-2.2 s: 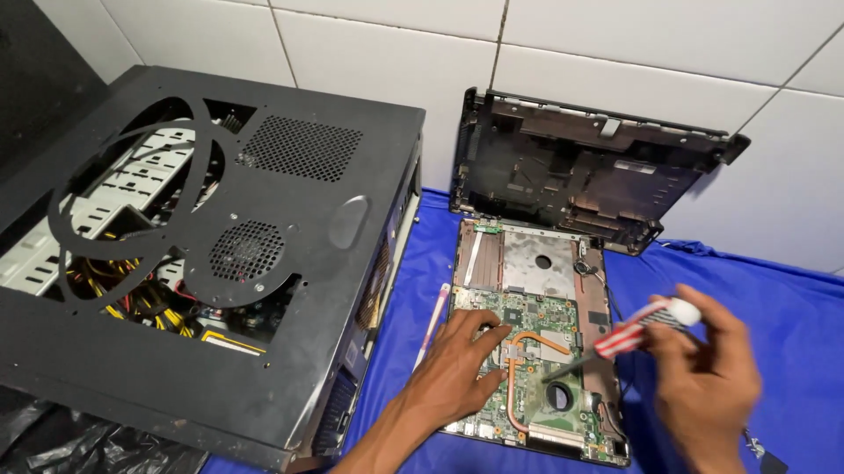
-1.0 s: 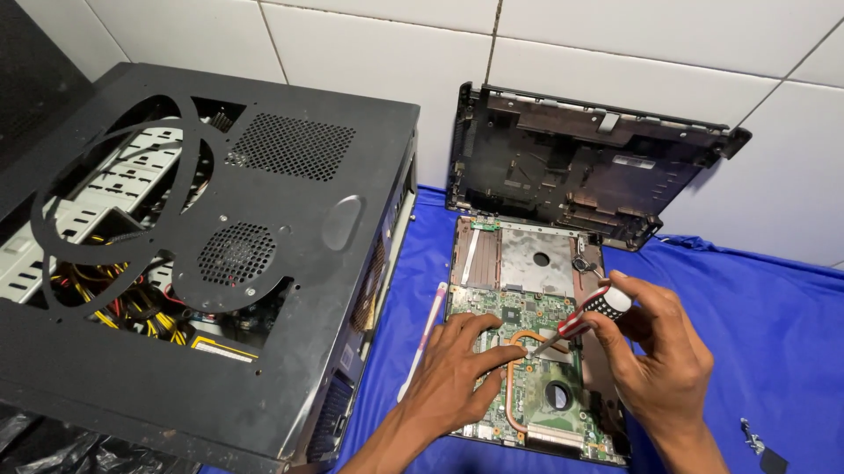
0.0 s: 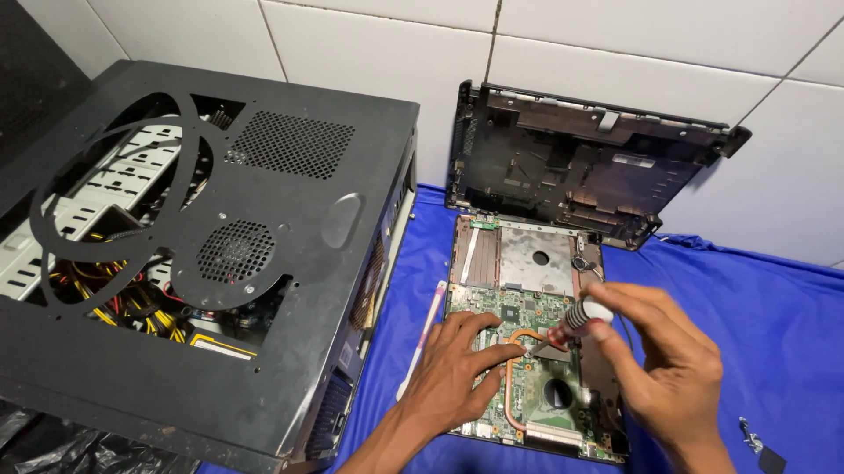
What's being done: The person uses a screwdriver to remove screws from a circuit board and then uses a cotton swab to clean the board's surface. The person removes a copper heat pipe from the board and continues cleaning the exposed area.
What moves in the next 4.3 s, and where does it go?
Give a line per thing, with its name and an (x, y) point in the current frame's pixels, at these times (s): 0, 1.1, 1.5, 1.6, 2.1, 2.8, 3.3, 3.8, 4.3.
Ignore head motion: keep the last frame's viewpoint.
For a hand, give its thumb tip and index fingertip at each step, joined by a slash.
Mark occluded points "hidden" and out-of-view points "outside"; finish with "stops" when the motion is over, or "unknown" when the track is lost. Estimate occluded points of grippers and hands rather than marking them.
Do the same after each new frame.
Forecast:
red and white screwdriver: (566, 328) (561, 321) (566, 328) (567, 329) (563, 323) (556, 319) (673, 374) (660, 367) (656, 363)
left hand: (497, 369)/(521, 350) (497, 368)/(523, 350) (499, 368)/(523, 349) (498, 369)/(522, 349) (497, 369)/(522, 350) (499, 368)/(522, 350) (526, 381)/(524, 330) (518, 370)/(515, 332) (520, 374)/(516, 332)
right hand: (594, 326)/(593, 292) (577, 325)/(582, 280) (573, 325)/(587, 279) (578, 322)/(590, 277) (580, 320)/(580, 276) (575, 329)/(578, 273) (675, 349)/(681, 309) (663, 353)/(662, 320) (661, 353)/(660, 321)

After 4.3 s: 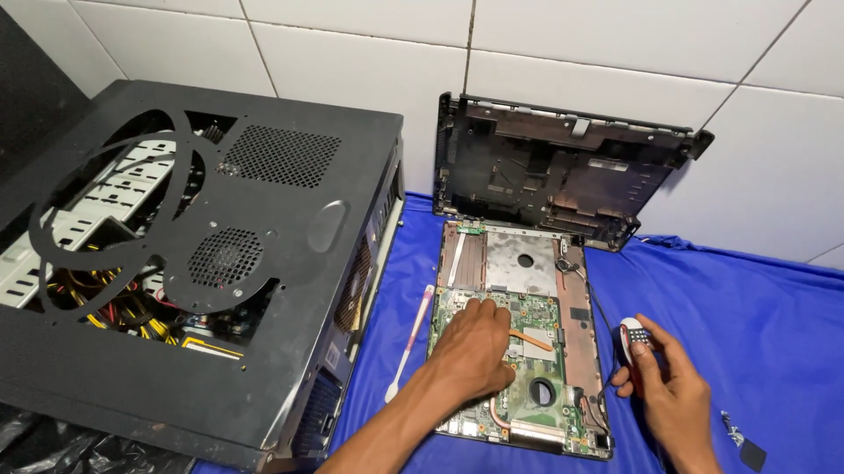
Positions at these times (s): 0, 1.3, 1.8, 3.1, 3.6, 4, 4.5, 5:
red and white screwdriver: (634, 358) (561, 332) (551, 330) (530, 304) (514, 304) stops
left hand: (503, 372)/(499, 331) (492, 365)/(493, 356) (489, 365)/(496, 352) (474, 349)/(467, 330) stops
right hand: (637, 348)/(637, 317) (585, 336)/(623, 301) (573, 337)/(607, 303) (548, 312)/(579, 275) (529, 308)/(559, 270) (525, 309)/(554, 272) stops

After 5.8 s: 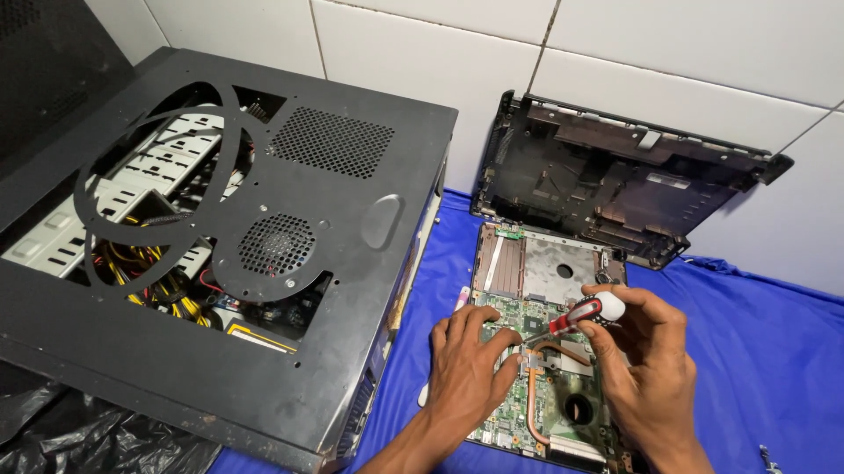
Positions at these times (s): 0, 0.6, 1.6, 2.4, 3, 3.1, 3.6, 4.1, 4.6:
red and white screwdriver: (568, 321) (573, 318) (619, 346) (612, 345) (608, 346) (606, 348) (603, 343) (575, 357) (574, 355)
right hand: (584, 331)/(619, 294) (580, 317)/(613, 265) (656, 347)/(669, 304) (646, 348)/(659, 307) (630, 357)/(643, 301) (624, 354)/(637, 303) (604, 349)/(638, 305) (582, 363)/(615, 317) (575, 369)/(599, 325)

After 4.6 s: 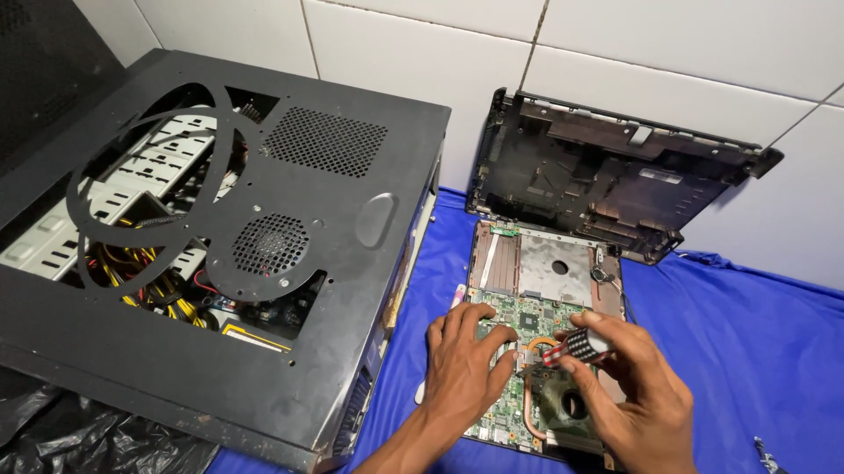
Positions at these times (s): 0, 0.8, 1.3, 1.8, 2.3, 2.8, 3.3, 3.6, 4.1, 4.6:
red and white screwdriver: (564, 352) (656, 340) (667, 370) (670, 376) (671, 382) (664, 382) (657, 382) (658, 380) (660, 381) (671, 394)
copper heat pipe with heatsink: (529, 367) (529, 367) (525, 363) (529, 366) (504, 360) (503, 456) outside (497, 471) stops
pink and white toothbrush: (443, 328) (443, 328) (443, 328) (443, 328) (443, 328) (443, 328) (443, 328) (443, 328) (445, 322) (517, 337)
left hand: (512, 354)/(511, 341) (511, 353)/(511, 339) (526, 393)/(508, 387) (525, 387)/(518, 393) (489, 387)/(492, 378) (441, 449)/(456, 459) (450, 463)/(451, 469) (431, 419)/(441, 425) (413, 363)/(426, 353) (450, 370)/(471, 358)
right hand: (566, 366)/(589, 322) (634, 355)/(677, 293) (646, 376)/(659, 332) (648, 378)/(657, 336) (647, 378)/(656, 335) (644, 379)/(653, 336) (643, 378)/(650, 338) (645, 379)/(652, 339) (645, 380)/(652, 340) (647, 387)/(659, 344)

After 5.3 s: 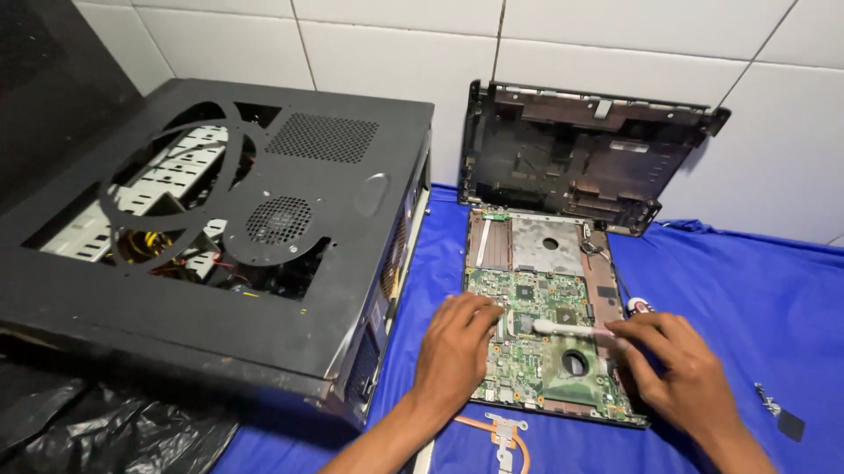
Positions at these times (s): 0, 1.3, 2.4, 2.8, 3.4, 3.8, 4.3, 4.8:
pink and white toothbrush: (589, 330) (568, 315) (566, 355) (583, 355) (576, 359) (578, 358) (578, 352) (559, 366)
right hand: (616, 350)/(605, 330) (581, 330)/(576, 320) (583, 358)/(585, 351) (594, 359)/(603, 353) (589, 364)/(602, 361) (590, 361)/(601, 359) (588, 362)/(598, 357) (573, 370)/(585, 364)

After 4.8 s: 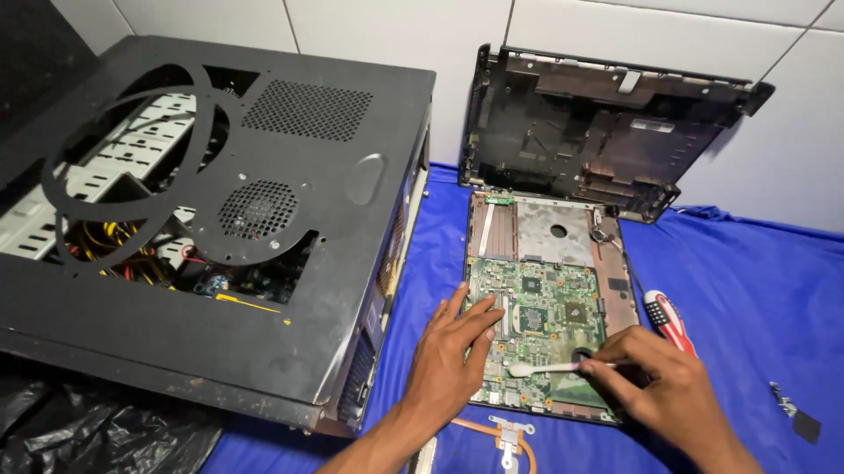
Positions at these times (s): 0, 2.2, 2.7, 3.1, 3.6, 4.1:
pink and white toothbrush: (570, 367) (530, 441) (522, 416) (518, 431) (533, 389) (536, 377)
left hand: (489, 333)/(503, 310) (468, 356)/(481, 334) (463, 351)/(476, 341) (460, 349)/(475, 343) (451, 353)/(474, 345) (453, 352)/(472, 342)
right hand: (586, 373)/(598, 366) (526, 469)/(526, 459) (515, 447)/(519, 444) (515, 454)/(519, 444) (559, 414)/(545, 389) (564, 384)/(549, 373)

